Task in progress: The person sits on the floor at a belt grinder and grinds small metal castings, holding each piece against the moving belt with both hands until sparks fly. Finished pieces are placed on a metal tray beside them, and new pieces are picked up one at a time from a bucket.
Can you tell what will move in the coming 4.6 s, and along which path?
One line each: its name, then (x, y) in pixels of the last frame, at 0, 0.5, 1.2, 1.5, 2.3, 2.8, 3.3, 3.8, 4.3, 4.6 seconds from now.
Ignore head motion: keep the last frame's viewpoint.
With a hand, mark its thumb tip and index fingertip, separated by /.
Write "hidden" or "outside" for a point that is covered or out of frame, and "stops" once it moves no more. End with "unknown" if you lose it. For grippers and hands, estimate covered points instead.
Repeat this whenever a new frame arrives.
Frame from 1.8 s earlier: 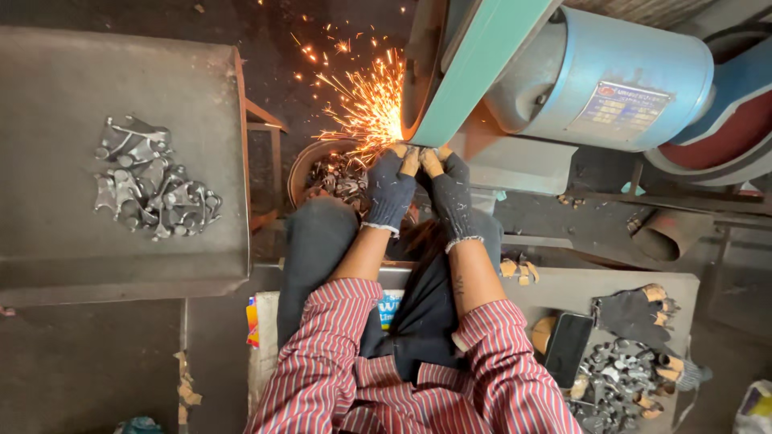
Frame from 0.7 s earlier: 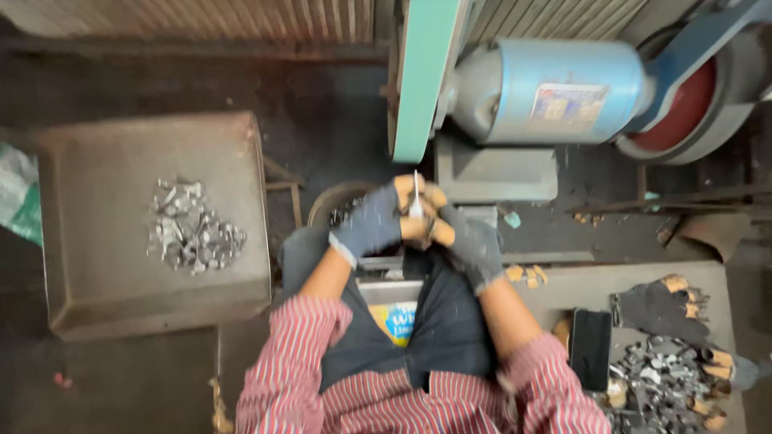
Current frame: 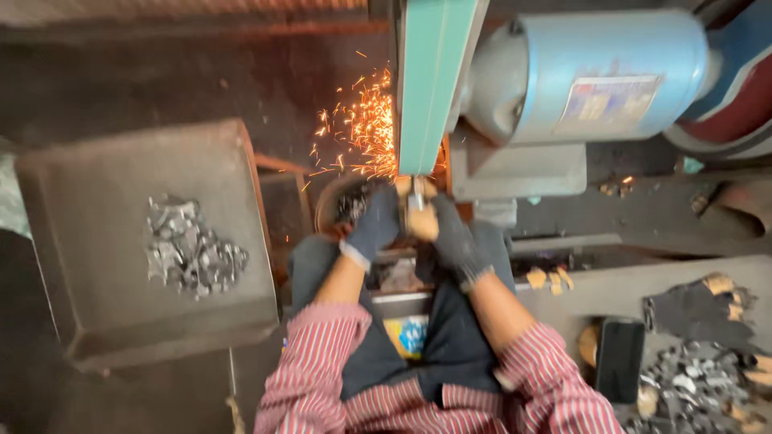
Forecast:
small forked metal casting: (416, 197) (420, 255) (412, 211) (410, 211) (430, 176) (449, 173) hidden hidden hidden hidden
small forked metal casting: hidden hidden hidden hidden hidden hidden (239, 169) (405, 221) (409, 171) (430, 171)
left hand: (421, 215)/(423, 192) (435, 289)/(428, 242) (404, 201)/(416, 194) (410, 228)/(420, 194) (431, 189)/(430, 196) (432, 207)/(420, 191) (232, 181)/(229, 166) (406, 235)/(415, 229) (405, 185)/(409, 178) (429, 179)/(431, 172)
right hand: (408, 209)/(399, 192) (426, 247)/(406, 246) (395, 214)/(401, 185) (400, 227)/(404, 188) (442, 186)/(436, 187) (467, 170)/(456, 165) (356, 278)/(356, 252) (428, 225)/(408, 218) (421, 182)/(415, 182) (442, 174)/(431, 177)

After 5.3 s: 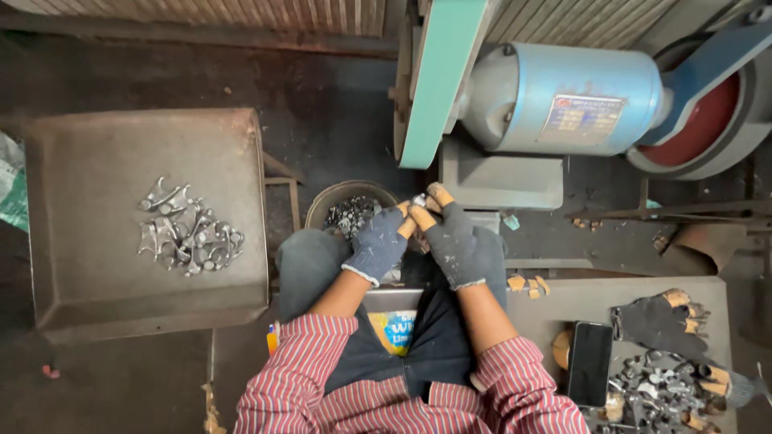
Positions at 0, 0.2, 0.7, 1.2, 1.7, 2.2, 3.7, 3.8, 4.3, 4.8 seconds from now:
small forked metal casting: (421, 200) (420, 187) (415, 177) (419, 181) (411, 174) (431, 180) (410, 191) (415, 215) (413, 241) (419, 192)
left hand: (414, 222)/(408, 208) (413, 206)/(421, 197) (415, 192)/(411, 186) (412, 197)/(418, 196) (404, 180)/(405, 177) (427, 184)/(425, 183) (414, 205)/(424, 190) (413, 235)/(419, 203) (423, 272)/(413, 210) (427, 211)/(434, 195)
right hand: (420, 210)/(434, 189) (415, 193)/(411, 191) (415, 184)/(409, 188) (412, 186)/(408, 192) (419, 180)/(412, 182) (440, 180)/(431, 180) (404, 200)/(397, 182) (397, 229)/(398, 190) (420, 254)/(405, 239) (419, 217)/(412, 192)

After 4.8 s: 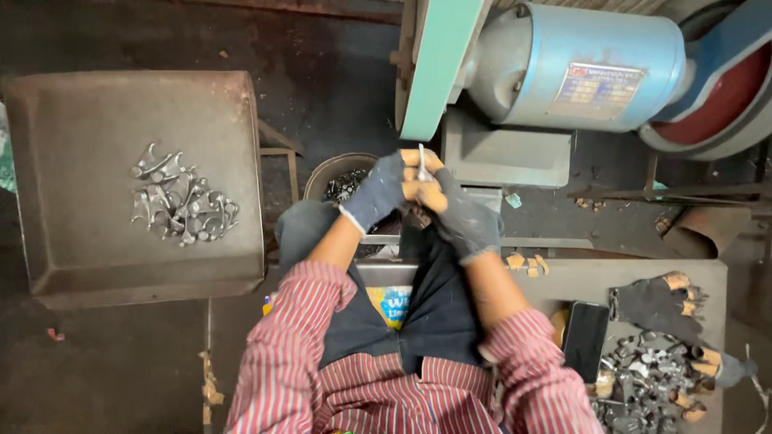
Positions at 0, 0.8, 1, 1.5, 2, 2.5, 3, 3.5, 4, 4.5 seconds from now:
small forked metal casting: (422, 166) (417, 182) (416, 175) (427, 148) (450, 138) hidden hidden hidden hidden hidden
small forked metal casting: hidden hidden hidden hidden hidden hidden (396, 215) (404, 166) (418, 149) (423, 152)
left hand: (430, 187)/(439, 170) (416, 189)/(420, 160) (422, 198)/(425, 166) (422, 154)/(419, 158) (456, 152)/(454, 152) (160, 149)/(153, 136) (404, 227)/(399, 215) (401, 184)/(402, 173) (411, 153)/(414, 150) (413, 158)/(414, 160)
right hand: (422, 193)/(415, 167) (416, 176)/(406, 178) (425, 177)/(413, 181) (429, 158)/(423, 161) (459, 133)/(440, 136) (380, 223)/(384, 207) (414, 195)/(405, 188) (415, 171)/(396, 174) (425, 157)/(419, 157) (422, 153)/(416, 150)

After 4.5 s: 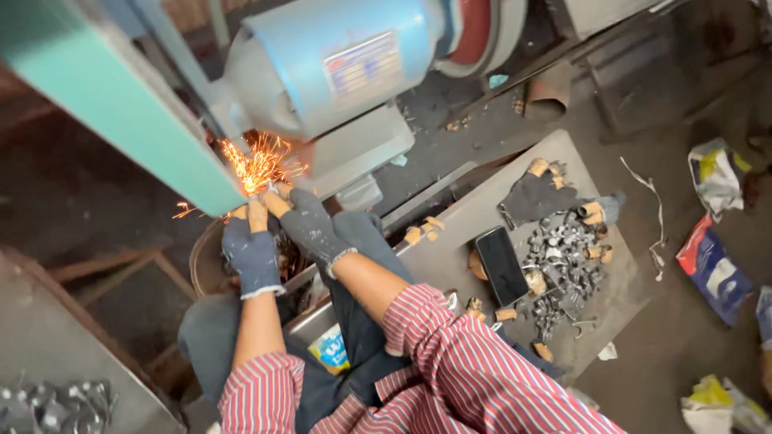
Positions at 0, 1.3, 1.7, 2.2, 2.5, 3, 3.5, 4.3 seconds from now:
small forked metal casting: (263, 193) (249, 201) (258, 192) (256, 194) (271, 187) (282, 184) (273, 235) (273, 255)
left hand: (256, 205)/(261, 204) (250, 212)/(244, 211) (267, 217)/(277, 206) (256, 200)/(255, 201) (269, 194)/(265, 193) (284, 187)/(283, 190) (300, 264)/(265, 221) (286, 274)/(252, 236)
right hand: (261, 195)/(256, 194) (256, 190)/(238, 205) (250, 206)/(252, 209) (266, 194)/(261, 197) (279, 185)/(271, 187) (293, 182)/(282, 184) (287, 252)/(288, 238) (274, 275)/(267, 240)

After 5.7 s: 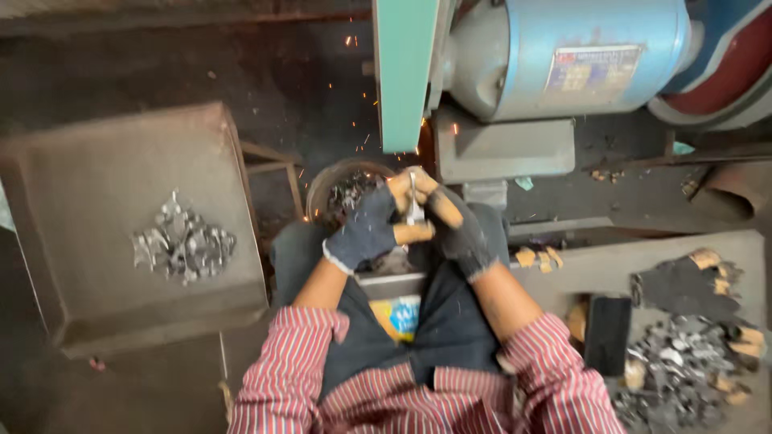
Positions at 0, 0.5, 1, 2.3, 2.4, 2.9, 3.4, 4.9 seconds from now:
small forked metal casting: (414, 203) (403, 151) (440, 136) hidden hidden hidden hidden hidden
small forked metal casting: (171, 206) (171, 206) (171, 206) hidden hidden hidden hidden (287, 212)
left hand: (420, 226)/(422, 188) (398, 156)/(398, 158) (442, 150)/(445, 159) (411, 234)/(401, 210) (400, 232)/(391, 209) (429, 235)/(420, 214) (417, 258)/(410, 234) (290, 204)/(269, 169)
right hand: (417, 198)/(412, 177) (408, 157)/(403, 166) (445, 123)/(433, 133) (474, 409)/(461, 381) (470, 414)/(456, 388) (476, 423)/(464, 394) (497, 420)/(486, 400) (382, 283)/(380, 269)

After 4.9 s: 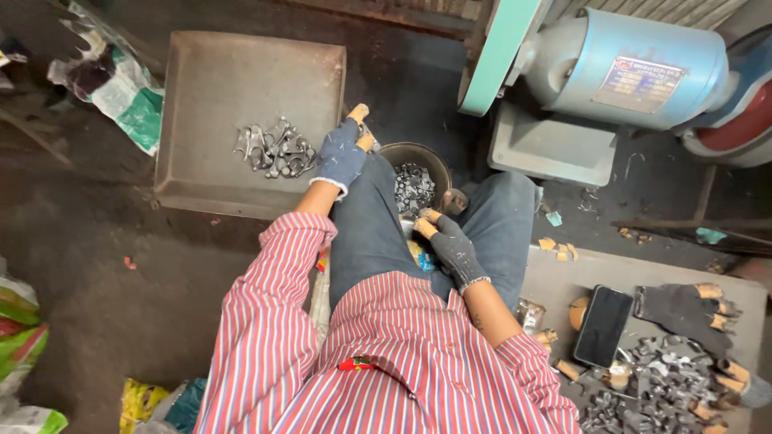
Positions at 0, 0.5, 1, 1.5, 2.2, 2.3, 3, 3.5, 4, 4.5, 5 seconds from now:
small forked metal casting: (368, 136) (371, 144) (373, 149) (439, 205) (466, 125) (463, 128) (480, 135) (490, 135) (473, 130) stops
left hand: (369, 136)/(363, 104) (373, 144)/(367, 114) (374, 147)/(367, 117) (433, 203)/(435, 193) (464, 142)/(455, 135) (461, 140)/(452, 136) (478, 139)/(472, 139) (490, 138)/(491, 140) (462, 146)/(469, 141) (464, 149)/(459, 149) (464, 150)/(474, 151)
right hand: (418, 223)/(417, 217) (416, 224)/(416, 216) (415, 223)/(415, 215) (455, 203)/(463, 185) (470, 121)/(451, 125) (467, 119)/(451, 121) (491, 141)/(477, 143) (503, 149)/(501, 149) (468, 139)/(458, 143) (472, 131)/(461, 138) (467, 137)/(464, 140)

